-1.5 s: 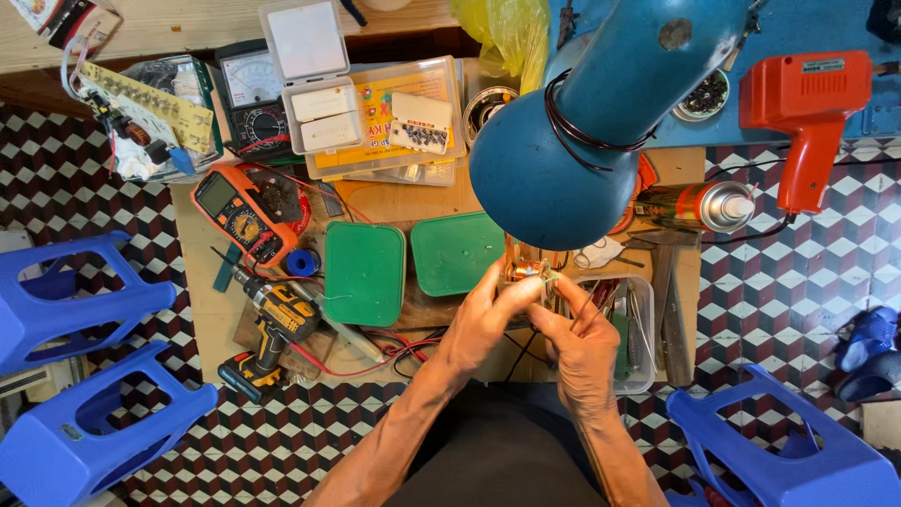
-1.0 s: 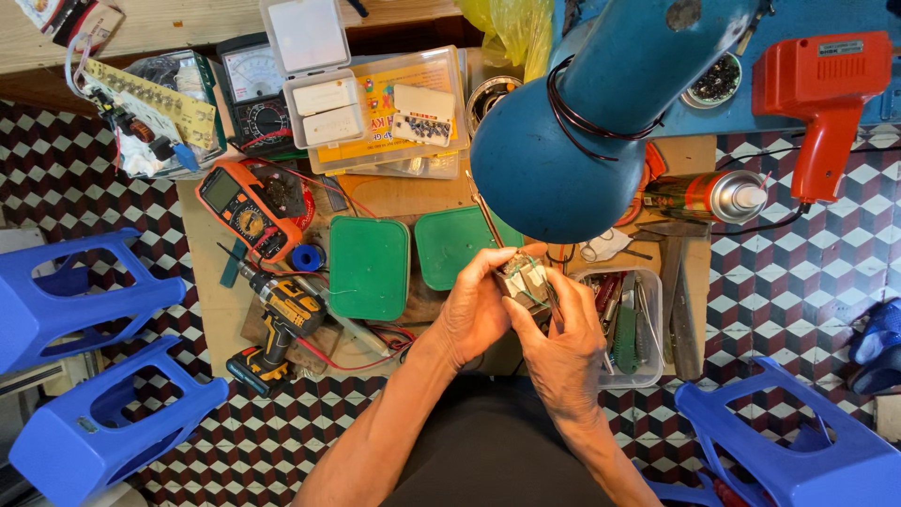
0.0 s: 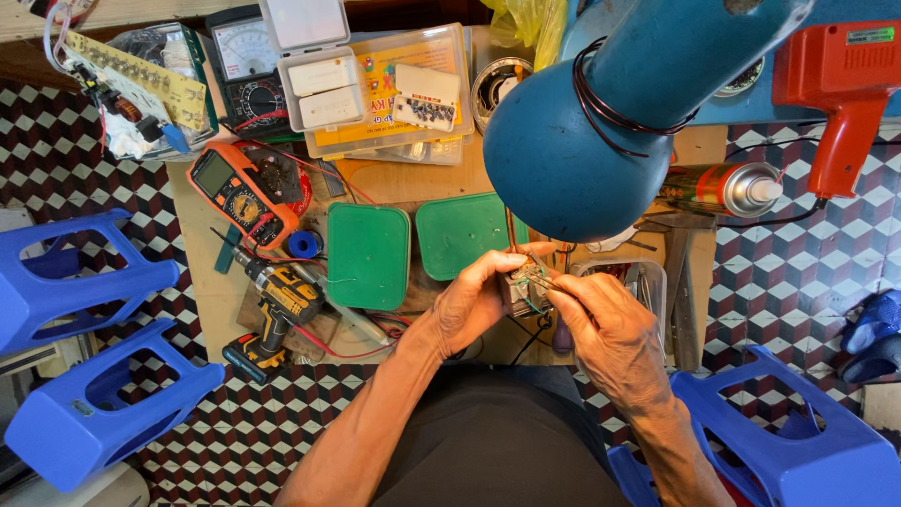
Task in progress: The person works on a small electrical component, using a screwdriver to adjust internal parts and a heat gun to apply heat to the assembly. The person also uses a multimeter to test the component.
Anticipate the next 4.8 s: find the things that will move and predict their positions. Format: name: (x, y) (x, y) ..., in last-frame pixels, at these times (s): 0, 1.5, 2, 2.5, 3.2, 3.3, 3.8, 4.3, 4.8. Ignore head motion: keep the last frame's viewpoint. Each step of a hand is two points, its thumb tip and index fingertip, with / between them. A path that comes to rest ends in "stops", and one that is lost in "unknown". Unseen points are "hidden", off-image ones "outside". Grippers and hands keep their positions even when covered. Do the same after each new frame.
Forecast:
small transformer assembly with copper soldering prongs: (525, 284) (523, 284) (521, 284) (522, 285) (523, 272) (527, 265) (510, 260) stops
metal tweezers: (550, 286) (553, 278) (553, 277) (555, 280) (570, 280) (548, 290) (544, 286) (512, 281) (511, 278)
left hand: (516, 255)/(553, 246) (510, 247)/(546, 252) (512, 248)/(547, 251) (513, 250)/(549, 255) (507, 247)/(530, 232) (503, 250)/(524, 227) (491, 251)/(502, 226) stops
right hand: (555, 299)/(556, 278) (556, 290)/(558, 272) (557, 289)/(557, 274) (557, 294)/(557, 274) (555, 305)/(554, 297) (541, 315)/(536, 301) (549, 311)/(535, 306) (513, 307)/(509, 299) (512, 304)/(509, 297)

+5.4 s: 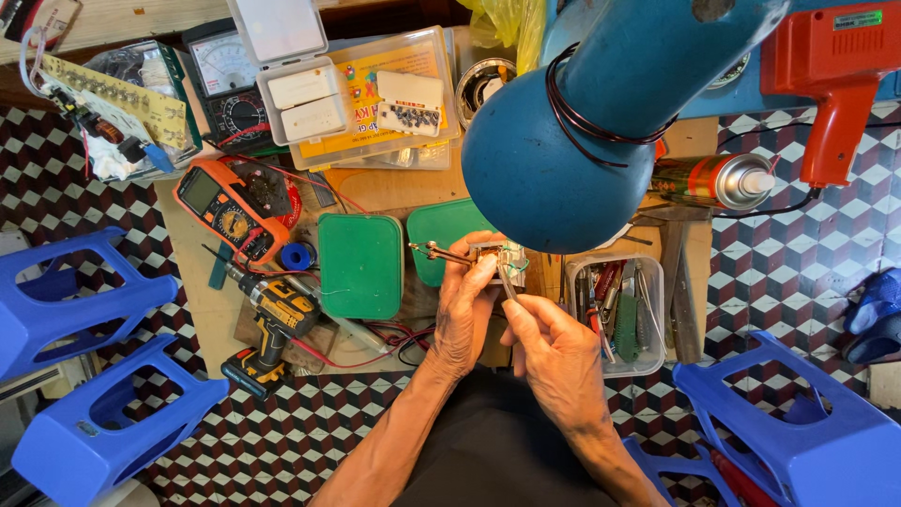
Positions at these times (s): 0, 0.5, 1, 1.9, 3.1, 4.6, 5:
small transformer assembly with copper soldering prongs: (500, 263) (500, 265) (503, 269) (518, 287) (543, 302) (515, 266) (510, 265)
metal tweezers: (507, 283) (514, 289) (521, 276) (545, 282) (585, 303) (537, 288) (532, 285)
left hand: (485, 260)/(490, 235) (485, 262)/(492, 236) (481, 246)/(495, 238) (494, 254)/(510, 258) (519, 260)/(553, 276) (502, 255)/(506, 237) (500, 255)/(501, 237)
right hand: (511, 309)/(502, 306) (519, 305)/(502, 304) (524, 299)/(514, 293) (555, 305)/(542, 302) (592, 332)/(577, 323) (538, 317)/(537, 301) (534, 314)/(533, 298)

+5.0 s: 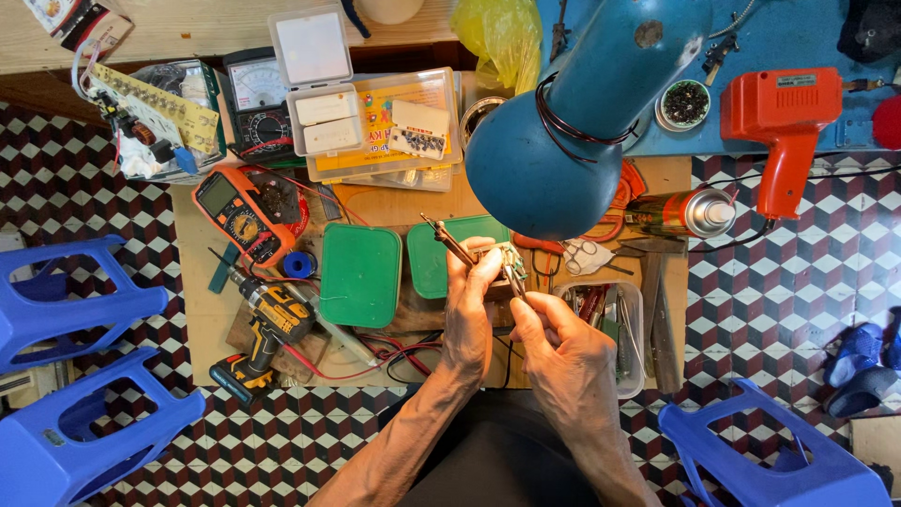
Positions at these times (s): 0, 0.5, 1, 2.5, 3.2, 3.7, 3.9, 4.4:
metal tweezers: (515, 284) (514, 284) (511, 284) (529, 286) (568, 294) (566, 283) (571, 281) (580, 280)
left hand: (488, 257)/(489, 243) (488, 258)/(489, 244) (487, 258)/(487, 244) (504, 259)/(493, 246) (494, 283)/(488, 250) (522, 292)/(500, 247) (526, 295)/(502, 247) (531, 297)/(509, 248)
right hand: (516, 310)/(516, 298) (515, 309)/(511, 300) (513, 310)/(509, 301) (535, 306)/(538, 299) (528, 293)/(537, 270) (537, 280)/(536, 262) (539, 275)/(538, 259) (547, 273)/(547, 262)

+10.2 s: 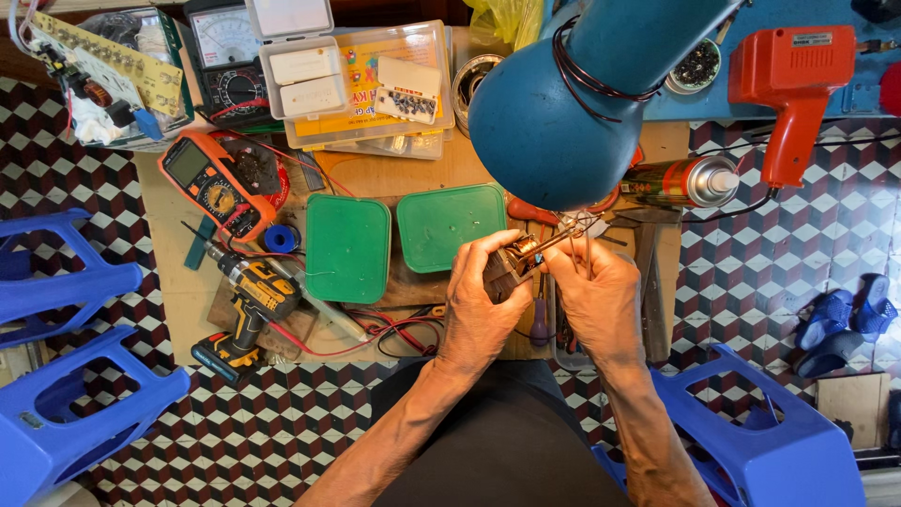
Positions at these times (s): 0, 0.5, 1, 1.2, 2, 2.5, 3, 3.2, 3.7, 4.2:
small transformer assembly with copper soldering prongs: (508, 269) (508, 269) (508, 269) (509, 270) (504, 249) (494, 238) (489, 237) stops
metal tweezers: (581, 251) (577, 252) (573, 252) (573, 253) (585, 251) (546, 250) (542, 243) (541, 244) (547, 249) (548, 251)
left hand: (523, 279)/(513, 233) (524, 280)/(513, 233) (523, 284)/(514, 235) (522, 284)/(513, 236) (516, 271)/(498, 226) (509, 256)/(486, 213) stops
right hand: (551, 250)/(544, 260) (551, 249)/(549, 247) (550, 254)/(550, 261) (550, 253)/(552, 262) (573, 257)/(573, 241) (543, 263)/(546, 237) (541, 254)/(539, 233) (542, 252)/(540, 230) (542, 253)/(538, 238) (543, 257)/(537, 250)

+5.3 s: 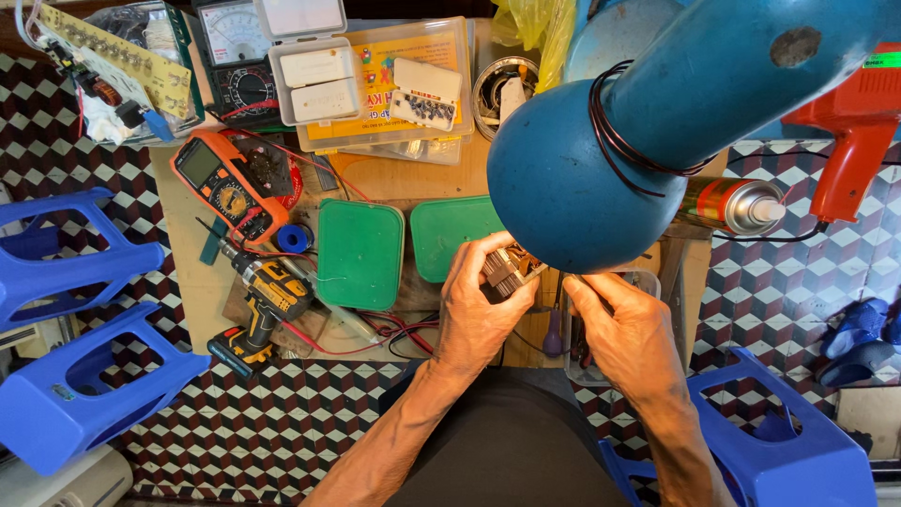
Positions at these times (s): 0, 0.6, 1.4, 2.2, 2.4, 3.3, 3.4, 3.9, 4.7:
small transformer assembly with copper soldering prongs: (510, 269) (510, 269) (511, 269) (513, 271) (513, 272) (516, 265) (526, 272) (544, 270) (550, 273)
metal tweezers: (583, 283) (583, 284) (581, 283) (584, 284) (586, 284) (613, 280) (592, 277) (586, 287) (586, 281)
left hand: (533, 278)/(513, 235) (533, 280)/(512, 236) (535, 281)/(513, 235) (537, 281)/(514, 237) (538, 283)/(515, 239) (533, 278)/(510, 231) (533, 279)/(511, 230) (519, 271)/(529, 234) (525, 265)/(526, 252)
right hand: (574, 284)/(566, 268) (571, 285)/(562, 285) (570, 284)/(562, 276) (572, 284)/(563, 281) (573, 284)/(564, 277) (578, 281)/(578, 255) (562, 282)/(562, 254) (532, 283)/(554, 252) (533, 277)/(575, 246)

